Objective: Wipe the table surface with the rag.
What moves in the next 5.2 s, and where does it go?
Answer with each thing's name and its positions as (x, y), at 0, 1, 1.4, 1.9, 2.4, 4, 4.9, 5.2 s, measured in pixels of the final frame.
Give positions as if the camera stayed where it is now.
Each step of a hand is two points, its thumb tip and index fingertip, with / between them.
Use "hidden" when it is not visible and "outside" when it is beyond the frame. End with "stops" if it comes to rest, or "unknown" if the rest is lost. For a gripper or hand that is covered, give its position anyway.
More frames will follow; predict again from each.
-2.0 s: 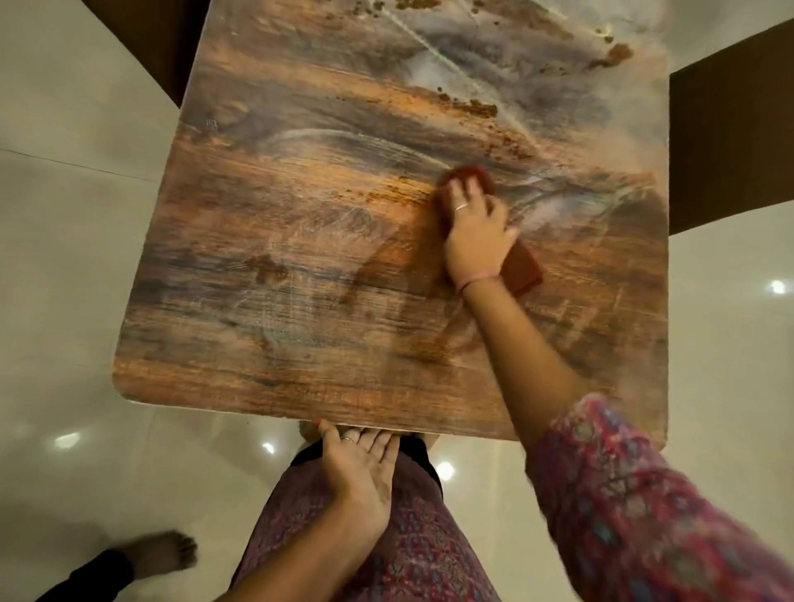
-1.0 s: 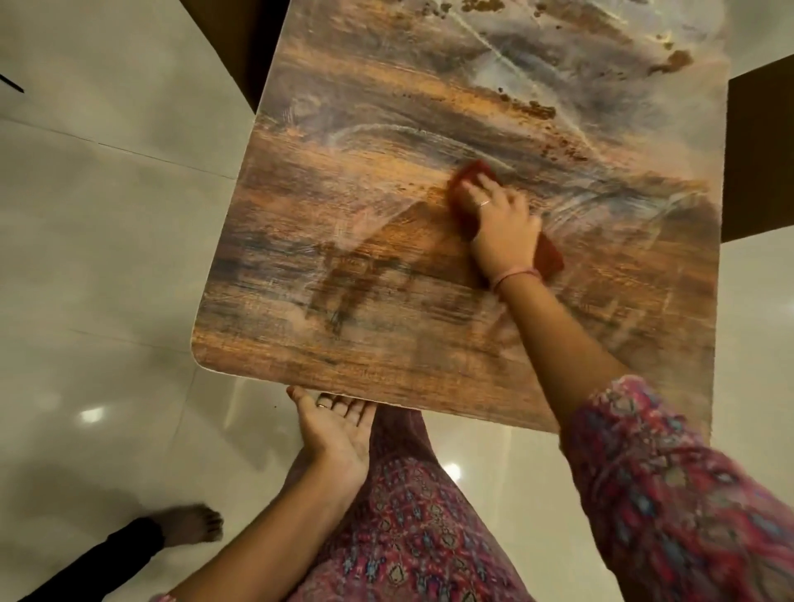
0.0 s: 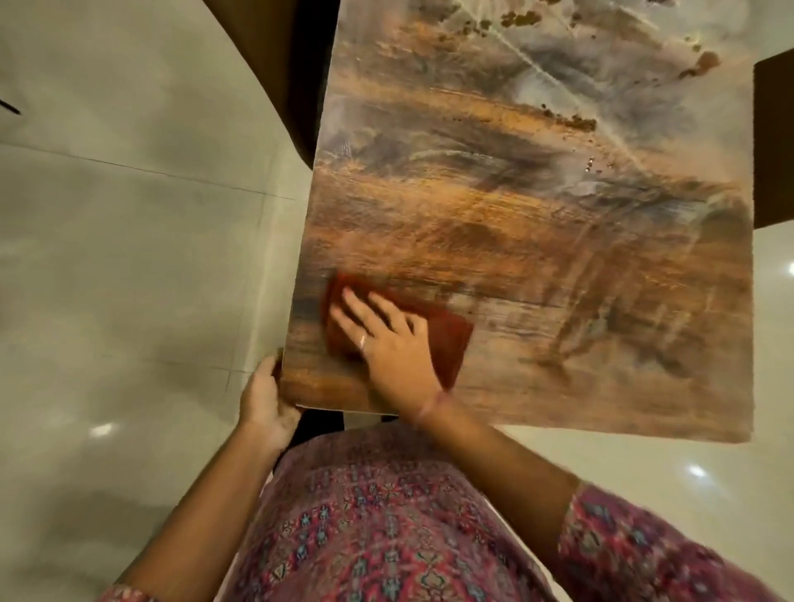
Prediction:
dark red folded rag: (397, 329) (372, 213) (366, 233) (525, 199) (519, 222) (397, 56) (479, 51) (484, 44)
left hand: (286, 351)/(310, 343) (261, 237)/(306, 258) (263, 169)/(303, 191) (334, 79)/(346, 100) (337, 36)/(341, 71) (340, 7)/(357, 48) (344, 6)/(337, 67) (345, 5)/(341, 62)
right hand: (366, 341)/(338, 311) (359, 215)/(327, 163) (338, 238)/(320, 183) (511, 160)/(533, 150) (511, 182)/(541, 177) (367, 34)/(375, 6) (451, 31)/(459, 8) (464, 9)/outside

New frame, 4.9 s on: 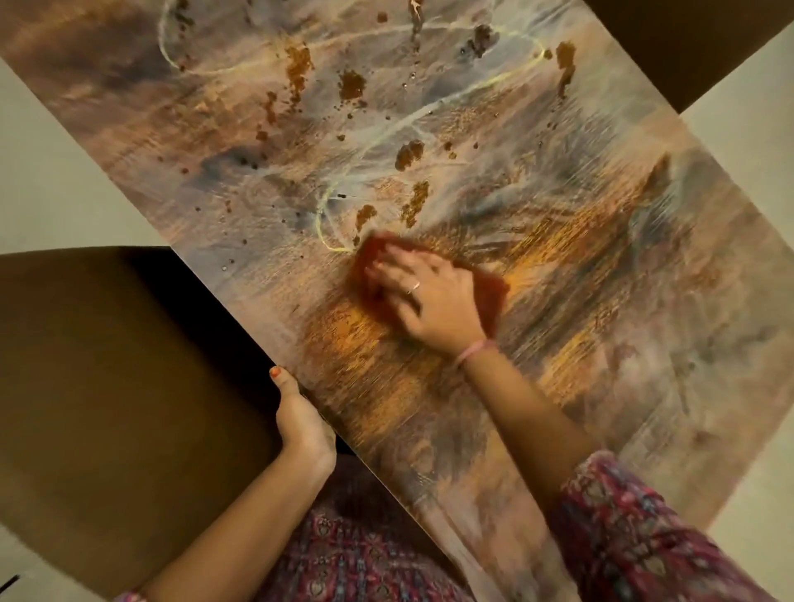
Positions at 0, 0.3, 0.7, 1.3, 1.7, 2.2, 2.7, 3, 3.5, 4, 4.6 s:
dark red folded rag: (429, 288) (428, 279) (399, 224) (291, 266) (360, 386) (333, 366) (420, 187) (331, 284) (333, 286) (374, 327) (448, 306)
left hand: (281, 363)/(302, 380) (281, 362)/(301, 373) (284, 378)/(322, 372) (293, 375)/(322, 359) (295, 373)/(323, 362) (295, 377)/(319, 364) (257, 335)/(273, 363) (260, 333)/(303, 341) (263, 336)/(307, 344) (296, 348)/(306, 344) (408, 348)/(401, 298)
right hand: (390, 294)/(372, 264) (383, 268)/(379, 235) (365, 216)/(355, 183) (258, 273)/(221, 252) (326, 394)/(293, 369) (295, 391)/(263, 364) (391, 173)/(385, 140) (298, 295)/(271, 273) (297, 299)/(271, 273) (330, 337)/(313, 303) (417, 303)/(404, 271)

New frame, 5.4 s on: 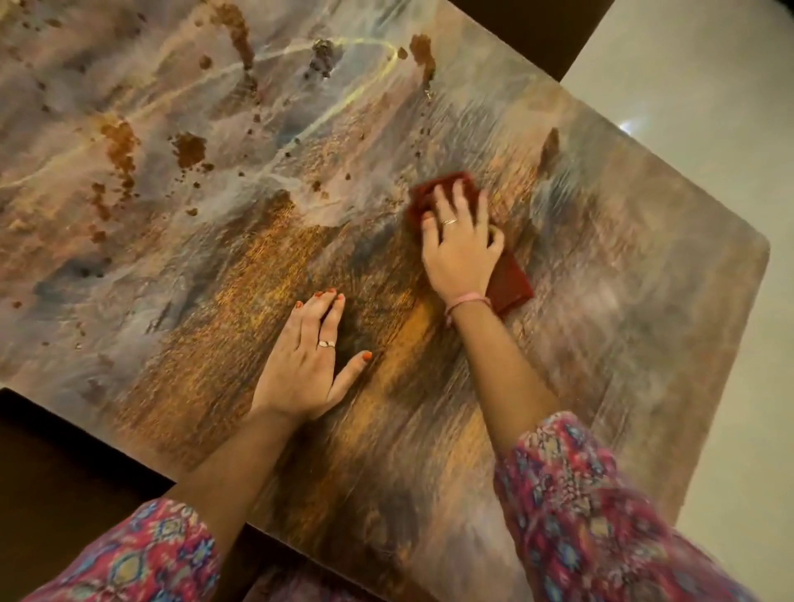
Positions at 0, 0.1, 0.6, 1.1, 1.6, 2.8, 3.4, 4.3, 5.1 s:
dark red folded rag: (470, 243) (426, 294) (461, 317) (512, 182) (508, 178) (376, 185) (456, 215) (422, 224) (433, 181)
right hand: (428, 219)/(437, 189) (378, 298)/(367, 264) (421, 313)/(407, 281) (483, 153)/(486, 128) (482, 157)/(480, 130) (349, 197)/(328, 180) (419, 216)/(411, 187) (384, 231)/(369, 195) (395, 178)/(388, 145)

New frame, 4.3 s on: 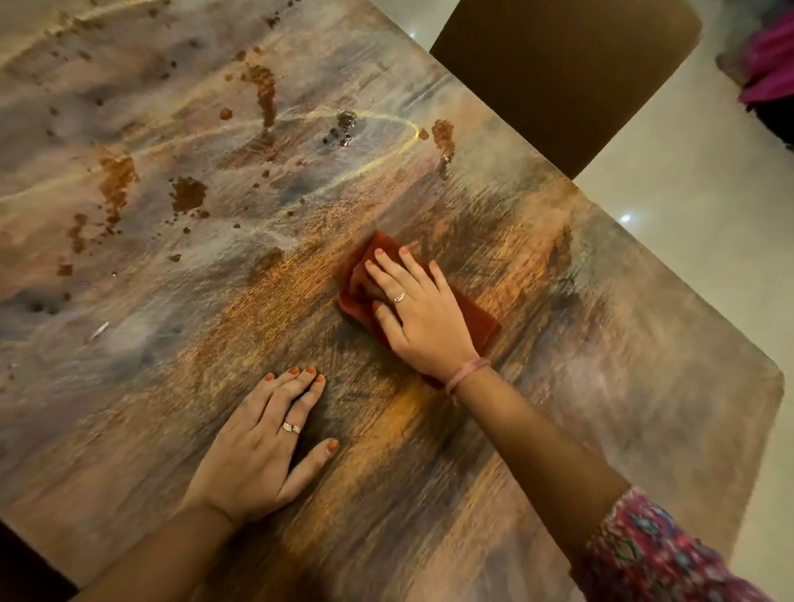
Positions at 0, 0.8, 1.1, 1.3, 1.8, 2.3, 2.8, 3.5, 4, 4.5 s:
dark red folded rag: (418, 307) (436, 263) (500, 163) (479, 233) (509, 187) (504, 285) (442, 233) (464, 159) (445, 185) (531, 176)
left hand: (332, 437)/(313, 384) (331, 438)/(314, 384) (327, 433)/(314, 379) (329, 432)/(315, 380) (326, 431)/(313, 380) (332, 409)/(318, 369) (341, 375)/(335, 333) stops
right hand: (376, 308)/(367, 267) (396, 254)/(395, 220) (479, 136)/(497, 113) (449, 205)/(476, 177) (490, 156)/(508, 136) (478, 261)/(484, 231) (408, 237)/(395, 208) (431, 140)/(426, 115) (402, 167)/(401, 137) (508, 145)/(519, 122)

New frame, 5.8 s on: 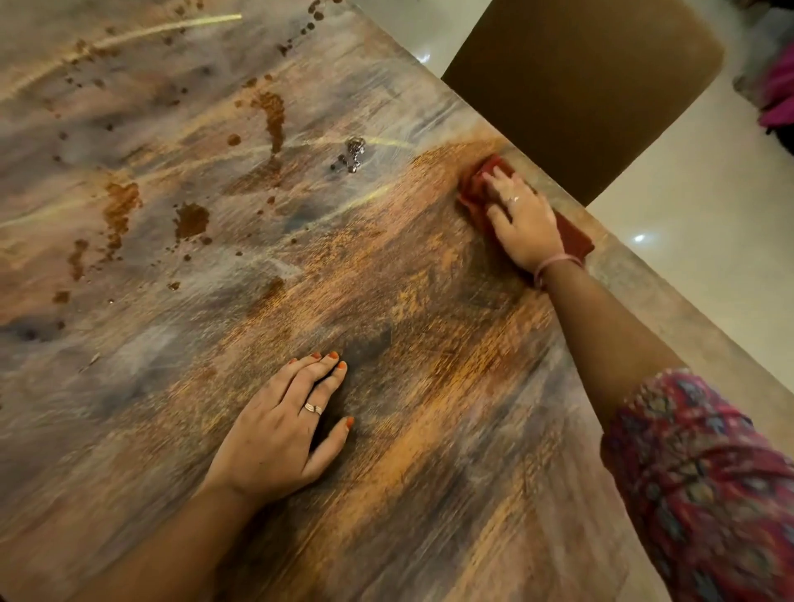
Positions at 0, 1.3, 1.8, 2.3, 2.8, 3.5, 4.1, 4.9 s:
dark red folded rag: (522, 215) (377, 207) (412, 187) (473, 141) (436, 140) (454, 117) (472, 136) (356, 228)
right hand: (489, 205)/(484, 174) (332, 214)/(320, 181) (369, 176)/(374, 141) (446, 114)/(458, 94) (399, 121)/(402, 98) (424, 90)/(430, 75) (435, 110)/(444, 89) (309, 237)/(291, 203)

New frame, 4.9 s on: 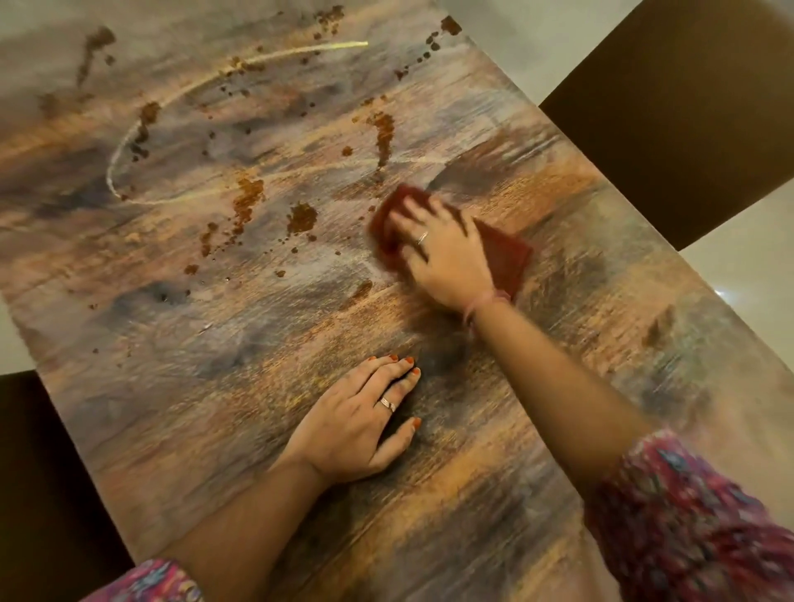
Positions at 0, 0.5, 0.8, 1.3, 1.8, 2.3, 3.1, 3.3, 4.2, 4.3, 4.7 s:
dark red folded rag: (449, 245) (407, 320) (476, 305) (426, 309) (181, 559) (149, 523) (242, 450) (163, 358) (178, 341) (266, 343) (150, 319)
left hand: (414, 422)/(411, 373) (374, 435)/(377, 406) (218, 475)/(234, 466) (102, 458)/(108, 472) (39, 400)/(40, 410) (3, 362)/(69, 383) outside/(64, 363) outside/(67, 316) outside/(70, 288) outside/(69, 282) outside/(72, 275)
right hand: (405, 248)/(393, 214) (359, 328)/(341, 292) (428, 291)/(425, 255) (381, 285)/(388, 255) (128, 555)/(132, 490) (95, 518)/(90, 459) (197, 405)/(224, 361) (117, 314)/(151, 275) (159, 306)/(199, 273) (252, 291)/(298, 277) (108, 293)/(138, 259)

